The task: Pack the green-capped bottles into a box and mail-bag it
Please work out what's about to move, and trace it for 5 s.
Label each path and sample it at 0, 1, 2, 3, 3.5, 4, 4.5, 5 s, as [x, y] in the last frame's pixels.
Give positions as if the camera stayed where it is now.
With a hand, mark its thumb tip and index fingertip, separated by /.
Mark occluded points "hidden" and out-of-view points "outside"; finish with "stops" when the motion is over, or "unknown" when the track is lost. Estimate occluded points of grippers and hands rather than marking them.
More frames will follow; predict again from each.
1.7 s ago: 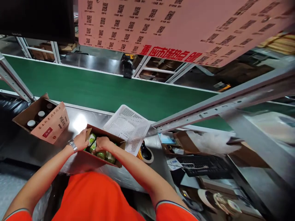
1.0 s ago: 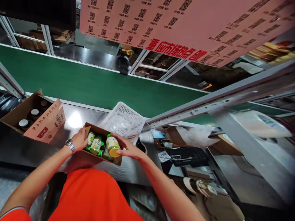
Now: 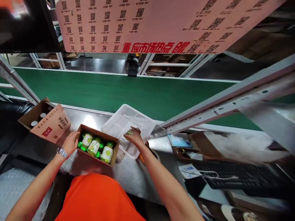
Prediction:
green-capped bottle: [94, 147] [90, 148] [104, 144] [94, 146] stops
left hand: [76, 139]/[80, 133] [85, 143]/[87, 129] unknown
right hand: [125, 135]/[130, 127] [95, 151]/[90, 147] [103, 150]/[101, 138] [99, 149]/[93, 142] [98, 147]/[100, 149] [108, 156]/[104, 155] [108, 156]/[101, 146] [104, 155]/[101, 147]

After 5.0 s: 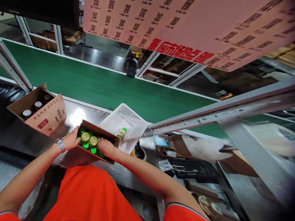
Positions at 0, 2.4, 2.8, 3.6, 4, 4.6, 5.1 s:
green-capped bottle: [121, 134] [134, 128] [88, 147] [94, 135] [91, 133] [92, 135] [92, 136]
right hand: [101, 151]/[99, 143] [130, 132]/[134, 123] [91, 153]/[85, 140] [99, 140]/[94, 136] [95, 137]/[90, 134] [98, 139]/[92, 134] [95, 139]/[93, 138]

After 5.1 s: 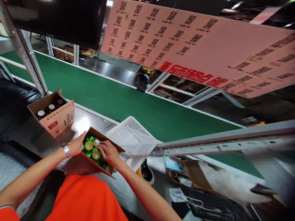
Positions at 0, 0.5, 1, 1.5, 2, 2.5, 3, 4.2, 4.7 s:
small brown cardboard box: [96, 155] [97, 155] [101, 153] [98, 153] [97, 152] [97, 152] [97, 150] [100, 167] [102, 168]
green-capped bottle: [97, 143] hidden hidden hidden hidden hidden hidden [105, 158] [103, 158]
left hand: [82, 144]/[87, 131] [90, 157]/[92, 145] [94, 152]/[88, 144] [93, 147]/[79, 128] [87, 159]/[93, 142] [86, 153]/[95, 145] [88, 152]/[95, 146] [90, 172]/[90, 171] [95, 168]/[93, 143]

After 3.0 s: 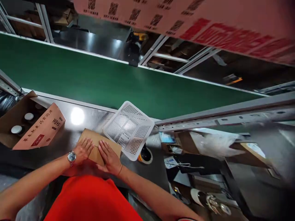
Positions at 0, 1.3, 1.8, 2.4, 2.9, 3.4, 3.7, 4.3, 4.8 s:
small brown cardboard box: [97, 151] [103, 178] [106, 172] [105, 175] [101, 175] [101, 177] [103, 178] [106, 175] [114, 180]
green-capped bottle: hidden [106, 164] [104, 159] [104, 158] [101, 158] [114, 168] [124, 176] [175, 218] outside
left hand: [87, 154]/[94, 146] [93, 182]/[93, 179] [97, 173]/[91, 146] [84, 159]/[84, 161] [82, 156]/[84, 149] [84, 157]/[85, 147] [86, 159]/[90, 147] [119, 194]/[114, 188] outside/[138, 197]
right hand: [97, 165]/[97, 146] [127, 177]/[122, 170] [105, 174]/[103, 161] [105, 175]/[101, 166] [113, 168]/[101, 154] [108, 164]/[101, 158] [130, 183]/[125, 176] outside/[173, 209] outside/[197, 207]

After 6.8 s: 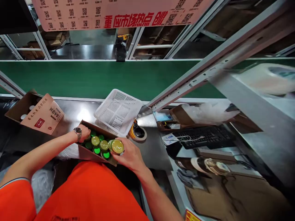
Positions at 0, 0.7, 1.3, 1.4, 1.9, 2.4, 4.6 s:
green-capped bottle: [116, 146] [117, 148] [118, 146] [118, 145] [115, 143] [95, 143] hidden
left hand: [82, 139]/[86, 134] [83, 140]/[85, 134] [83, 144]/[88, 135] [86, 145]/[91, 134] [88, 142]/[94, 136] [81, 136]/[79, 125] [80, 136]/[84, 124]
right hand: [115, 151]/[115, 141] [116, 152]/[116, 141] [118, 150]/[115, 137] [119, 150]/[116, 137] [117, 149]/[113, 134] [98, 149]/[95, 140] unknown

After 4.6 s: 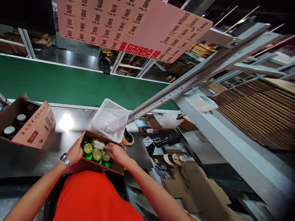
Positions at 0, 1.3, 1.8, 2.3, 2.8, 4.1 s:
small brown cardboard box: [99, 157] [100, 149] [103, 151] [98, 152] stops
left hand: [81, 148]/[84, 134] [90, 147]/[84, 132] [92, 150]/[97, 128] [90, 164]/[97, 147] [88, 161]/[95, 148] [91, 162]/[96, 151]

